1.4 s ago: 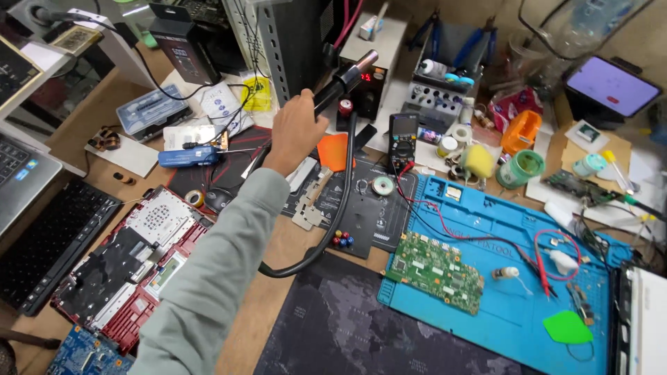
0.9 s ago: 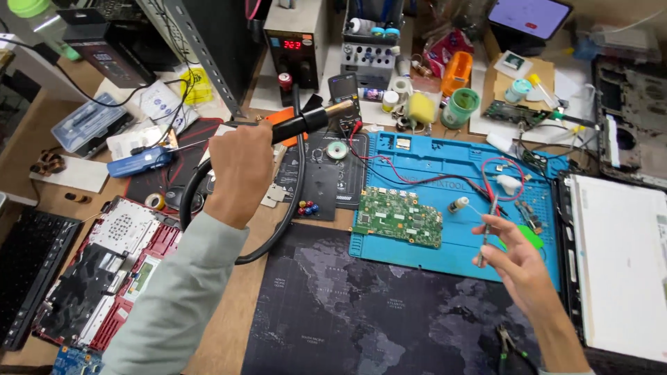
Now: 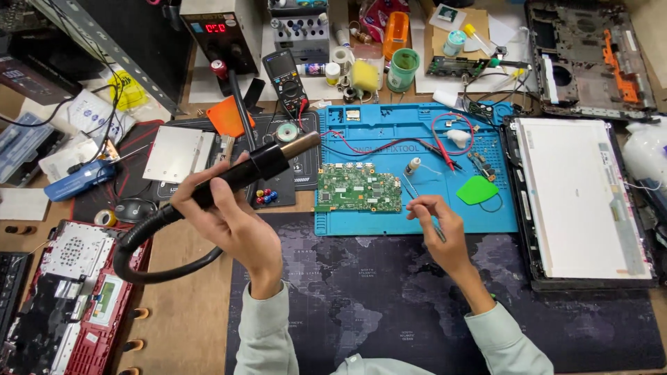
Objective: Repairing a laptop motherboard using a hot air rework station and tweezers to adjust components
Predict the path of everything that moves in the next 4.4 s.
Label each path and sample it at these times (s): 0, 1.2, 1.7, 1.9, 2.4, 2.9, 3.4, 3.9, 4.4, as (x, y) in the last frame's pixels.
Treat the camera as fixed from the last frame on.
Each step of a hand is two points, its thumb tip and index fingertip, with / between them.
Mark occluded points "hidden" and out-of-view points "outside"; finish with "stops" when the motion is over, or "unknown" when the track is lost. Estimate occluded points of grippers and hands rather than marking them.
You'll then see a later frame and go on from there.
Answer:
black hot air gun handpiece: (242, 174) (160, 255) (181, 219) (184, 214) (293, 186) (340, 200) (319, 156) (314, 156) (324, 159)
metal tweezers: (425, 208) (364, 173) (363, 165) (393, 181) (449, 182) (458, 191) (435, 175) (409, 176) (403, 187)
small flux bottle with needle tip: (413, 166) (413, 166) (413, 166) (413, 166) (413, 166) (413, 166) (414, 166) (388, 177) (380, 191)
green laptop motherboard: (360, 189) (342, 185) (344, 178) (351, 178) stops
left hand: (215, 183)/(203, 179) (105, 254)/(89, 276) (120, 236)/(136, 222) (117, 226)/(142, 218) (262, 175)/(257, 180) (351, 167)/(353, 207) (341, 131)/(340, 168) (337, 131)/(335, 167) (344, 137)/(341, 169)
right hand: (415, 208)/(409, 203) (349, 208)/(355, 181) (350, 203)/(351, 171) (381, 206)/(381, 181) (454, 179)/(452, 162) (460, 175)/(440, 178) (408, 174)/(418, 161) (386, 186)/(395, 181) (380, 193)/(383, 185)

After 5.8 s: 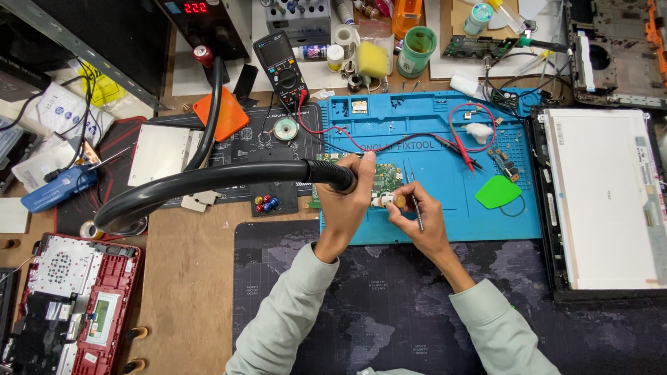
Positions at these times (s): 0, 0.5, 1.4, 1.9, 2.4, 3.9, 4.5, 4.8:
black hot air gun handpiece: (346, 179) (343, 178) (341, 175) (336, 175) (339, 174) (346, 177) (378, 171) (370, 176)
metal tweezers: (416, 200) (416, 201) (416, 202) (414, 200) (414, 202) (484, 188) (429, 199) (423, 195)
small flux bottle with needle tip: (391, 199) (391, 200) (391, 202) (389, 200) (387, 201) (438, 170) stops
left hand: (373, 152)/(364, 192) (371, 152)/(363, 192) (369, 151)/(363, 190) (365, 148)/(360, 188) (366, 148)/(358, 189) (378, 154)/(370, 194) (413, 153)/(389, 191) (405, 161)/(383, 193)
right hand: (389, 205)/(393, 198) (389, 205)/(393, 198) (390, 207)/(394, 199) (387, 206)/(390, 198) (385, 205)/(388, 198) (450, 207)/(467, 208) (411, 198)/(409, 184) (410, 193)/(399, 185)

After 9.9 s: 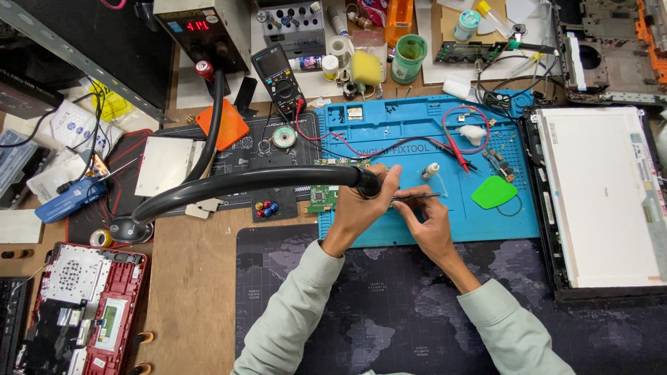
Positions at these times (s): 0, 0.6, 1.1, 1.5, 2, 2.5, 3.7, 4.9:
metal tweezers: (412, 197) (411, 197) (415, 196) (411, 197) (413, 197) (415, 196) (453, 236) (453, 236)

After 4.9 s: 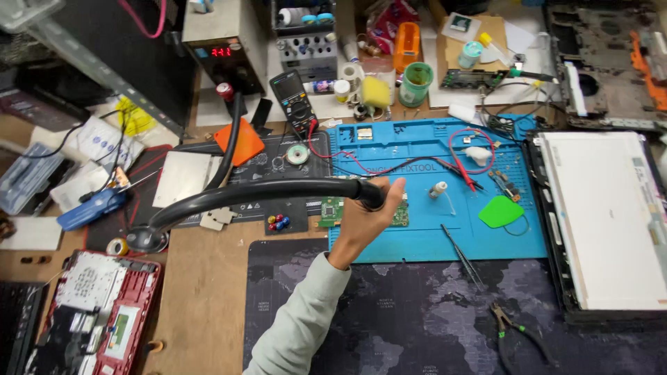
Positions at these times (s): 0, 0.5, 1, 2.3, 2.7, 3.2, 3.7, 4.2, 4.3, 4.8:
metal tweezers: (462, 255) (462, 255) (462, 255) (442, 217) (427, 213) stops
left hand: (404, 181)/(384, 213) (399, 179)/(377, 210) (395, 181)/(367, 208) (409, 180)/(386, 210) (408, 180)/(388, 210) (411, 185)/(390, 214) (408, 184)/(389, 213) stops

